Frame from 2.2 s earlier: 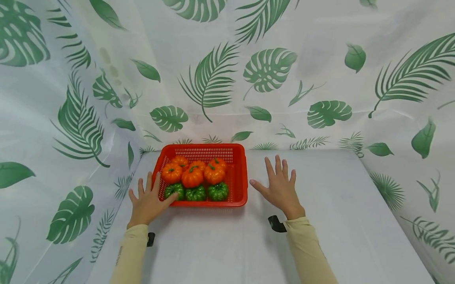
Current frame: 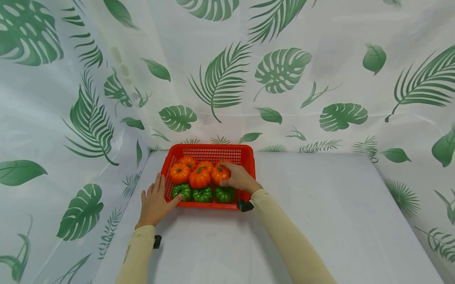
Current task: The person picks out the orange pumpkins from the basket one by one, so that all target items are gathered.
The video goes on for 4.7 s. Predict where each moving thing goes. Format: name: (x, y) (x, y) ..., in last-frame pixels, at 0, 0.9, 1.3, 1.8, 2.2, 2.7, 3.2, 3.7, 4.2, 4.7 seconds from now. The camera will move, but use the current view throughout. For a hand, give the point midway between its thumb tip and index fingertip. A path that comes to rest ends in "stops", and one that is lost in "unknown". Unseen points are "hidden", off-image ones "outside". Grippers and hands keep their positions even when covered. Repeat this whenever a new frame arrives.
orange pumpkin: (221, 174) (241, 162) (255, 158) (271, 160) (271, 168) (270, 173) stops
right hand: (227, 173) (246, 161) (261, 157) (276, 159) (277, 167) (278, 171) (278, 169) (273, 157) (253, 151) (230, 156)

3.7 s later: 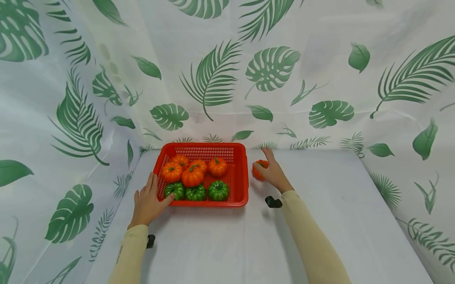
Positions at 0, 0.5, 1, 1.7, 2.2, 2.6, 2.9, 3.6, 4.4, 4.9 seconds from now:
orange pumpkin: (193, 177) (193, 177) (193, 177) (192, 176) (193, 176) (193, 176) (199, 171) (226, 164) (253, 166) (264, 180)
right hand: (265, 154) (245, 148) (222, 154) (201, 168) (199, 174) (200, 173) (207, 170) (232, 163) (261, 165) (273, 179)

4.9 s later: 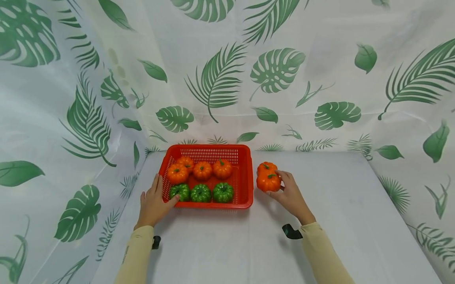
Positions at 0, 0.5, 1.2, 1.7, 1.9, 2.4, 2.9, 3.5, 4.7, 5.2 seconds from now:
orange pumpkin: (269, 181) (268, 192) stops
orange pumpkin: (178, 174) (178, 174) (178, 174) (178, 174) (178, 174) (178, 174) (178, 174) (178, 174) (177, 171) (184, 163)
right hand: (278, 181) (278, 191) (279, 186) (266, 171) (257, 168) (236, 162) (213, 161) (194, 161) (186, 168) (193, 161)

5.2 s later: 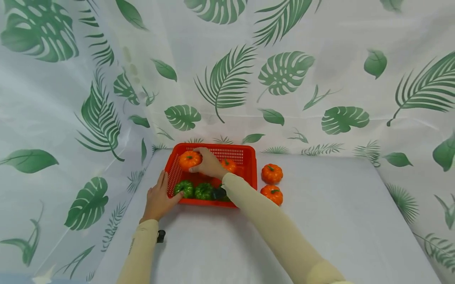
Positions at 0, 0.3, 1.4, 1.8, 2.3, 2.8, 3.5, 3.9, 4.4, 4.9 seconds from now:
orange pumpkin: (190, 161) (203, 157) (250, 156) (265, 157) (285, 163) (296, 172) (294, 176) stops
right hand: (199, 160) (211, 157) (259, 156) (275, 157) (295, 163) (306, 172) (305, 175) (303, 163) (285, 153) (263, 149)

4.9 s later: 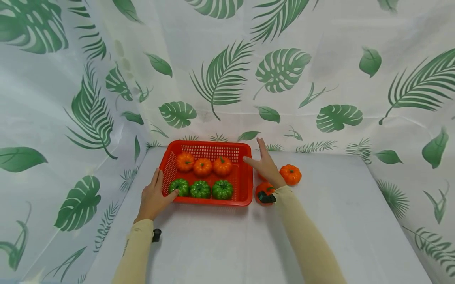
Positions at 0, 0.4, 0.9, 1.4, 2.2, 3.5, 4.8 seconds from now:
orange pumpkin: (223, 166) (223, 166) (223, 166) (221, 165) (221, 162) (252, 158) (291, 185)
right hand: (259, 146) (242, 147) (230, 153) (228, 162) (227, 160) (259, 158) (299, 184)

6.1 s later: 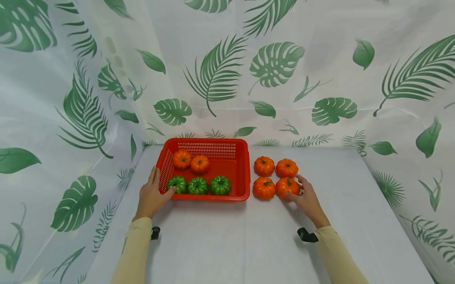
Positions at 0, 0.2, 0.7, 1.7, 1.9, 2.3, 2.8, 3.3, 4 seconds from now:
right hand: (297, 183) (299, 176) (289, 158) (236, 143) (226, 143) (214, 147) (208, 158) (207, 161) (211, 158)

